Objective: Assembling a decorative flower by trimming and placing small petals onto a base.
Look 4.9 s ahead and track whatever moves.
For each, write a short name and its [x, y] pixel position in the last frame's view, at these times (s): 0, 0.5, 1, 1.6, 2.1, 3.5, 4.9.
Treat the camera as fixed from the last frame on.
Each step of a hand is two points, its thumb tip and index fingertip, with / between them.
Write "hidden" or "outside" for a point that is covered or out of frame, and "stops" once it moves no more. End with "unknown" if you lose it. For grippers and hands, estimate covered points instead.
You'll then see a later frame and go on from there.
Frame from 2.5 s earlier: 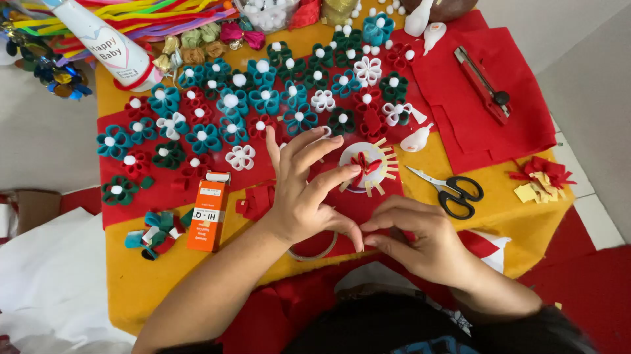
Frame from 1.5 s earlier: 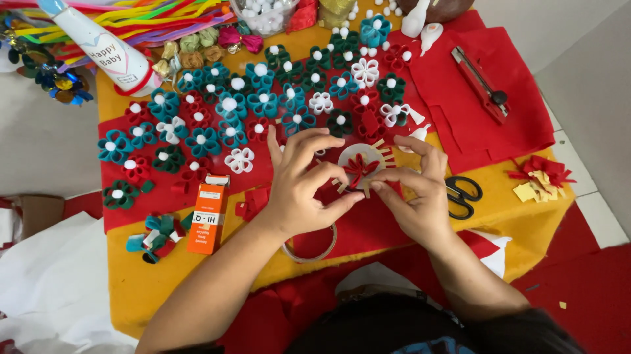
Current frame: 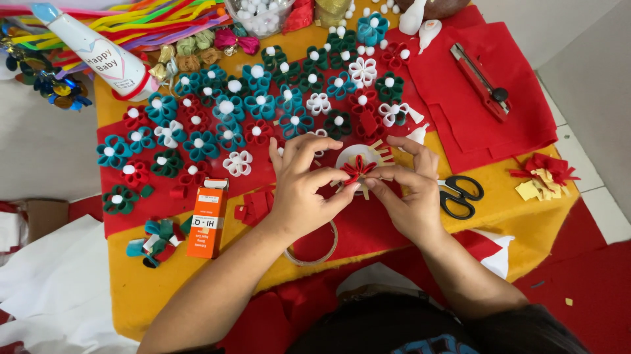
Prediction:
right hand: [366, 176]/[368, 173] [365, 177]/[368, 172] [374, 175]/[379, 163] [371, 171]/[376, 166] [374, 185]/[375, 169] [363, 185]/[378, 167] [369, 192]/[377, 187]

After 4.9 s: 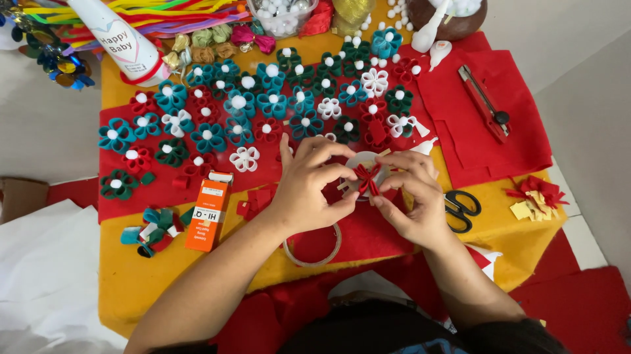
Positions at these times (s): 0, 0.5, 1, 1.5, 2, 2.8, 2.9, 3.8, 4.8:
left hand: [354, 194]/[351, 182] [352, 191]/[356, 180] [344, 183]/[345, 180] [346, 175]/[339, 179] [328, 169]/[335, 187] [348, 183]/[354, 181] [348, 182]/[355, 181] [350, 181]/[354, 183] [358, 187]/[352, 177]
right hand: [372, 196]/[380, 191] [376, 194]/[376, 178] [405, 186]/[400, 173] [438, 146]/[433, 160] [402, 161]/[395, 154] [378, 179]/[377, 171] [376, 179]/[375, 174] [374, 178]/[371, 172] [376, 169]/[372, 161]

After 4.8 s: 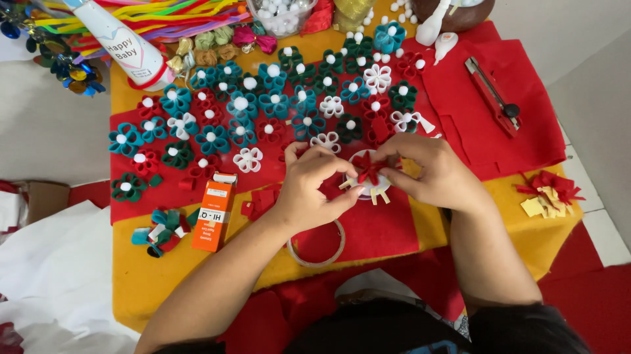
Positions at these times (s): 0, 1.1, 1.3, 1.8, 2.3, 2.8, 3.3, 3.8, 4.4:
left hand: [359, 187]/[353, 178] [370, 192]/[361, 175] [357, 178]/[351, 171] [366, 193]/[358, 175] [365, 187]/[364, 180] [366, 184]/[366, 182] [365, 181]/[363, 183] stops
right hand: [378, 169]/[373, 161] [380, 177]/[372, 160] [378, 187]/[376, 165] [379, 200]/[378, 167] [368, 198]/[384, 180] [371, 182]/[387, 181] [370, 173]/[384, 178] [371, 173]/[386, 177] [372, 174]/[384, 172]

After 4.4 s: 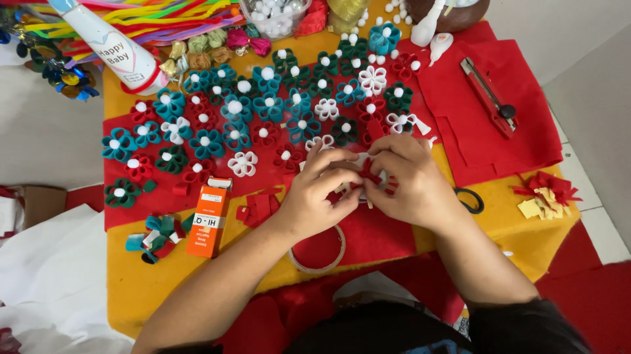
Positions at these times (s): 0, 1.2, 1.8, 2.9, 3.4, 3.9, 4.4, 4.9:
left hand: [361, 186]/[358, 183] [349, 185]/[341, 187] [352, 185]/[343, 186] [352, 187]/[343, 175] [358, 190]/[354, 182] [361, 189]/[356, 184] [360, 189]/[348, 173] [369, 202]/[357, 170]
right hand: [369, 178]/[380, 176] [379, 183]/[372, 165] [375, 185]/[377, 177] [386, 167]/[385, 154] [388, 172]/[381, 177] [377, 176]/[373, 177] stops

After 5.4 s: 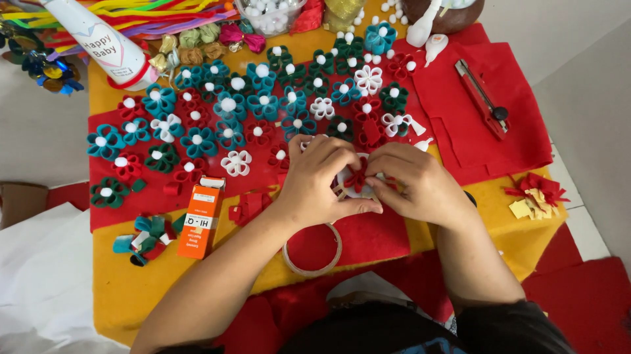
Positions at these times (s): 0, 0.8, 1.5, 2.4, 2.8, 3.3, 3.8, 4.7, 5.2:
left hand: [384, 208]/[355, 169] [382, 206]/[352, 172] [385, 210]/[349, 171] [338, 162]/[352, 167] [344, 157]/[348, 169] [338, 164]/[351, 167] [342, 172]/[349, 155] [341, 190]/[348, 182] [354, 192]/[351, 185]
right hand: [367, 178]/[366, 175] [367, 179]/[367, 176] [368, 180]/[367, 175] [372, 172]/[368, 169] [369, 176]/[368, 170] [370, 173]/[366, 158] [369, 175]/[361, 163] [377, 181]/[363, 179] [376, 183]/[364, 183]

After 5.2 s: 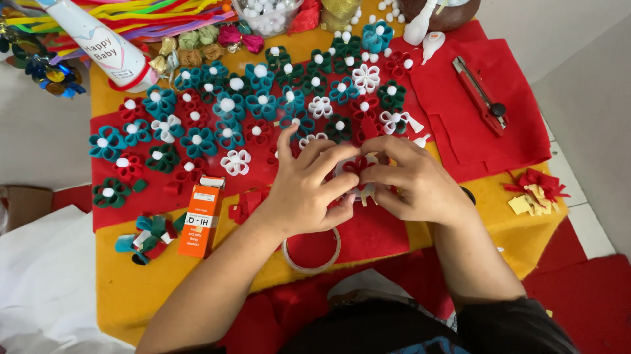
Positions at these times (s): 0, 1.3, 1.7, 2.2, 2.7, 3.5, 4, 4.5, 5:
left hand: [352, 191]/[349, 184] [356, 182]/[352, 177] [355, 183]/[351, 176] [355, 181]/[351, 177] [352, 188]/[344, 163] [359, 188]/[353, 148] [352, 186]/[343, 143] [352, 181]/[348, 141] [342, 175]/[339, 168]
right hand: [374, 182]/[362, 182] [370, 189]/[360, 158] [367, 188]/[357, 156] [363, 186]/[358, 155] [372, 186]/[360, 153] [368, 185]/[360, 149] [367, 188]/[368, 146] [365, 184]/[364, 152] [364, 184]/[363, 153]

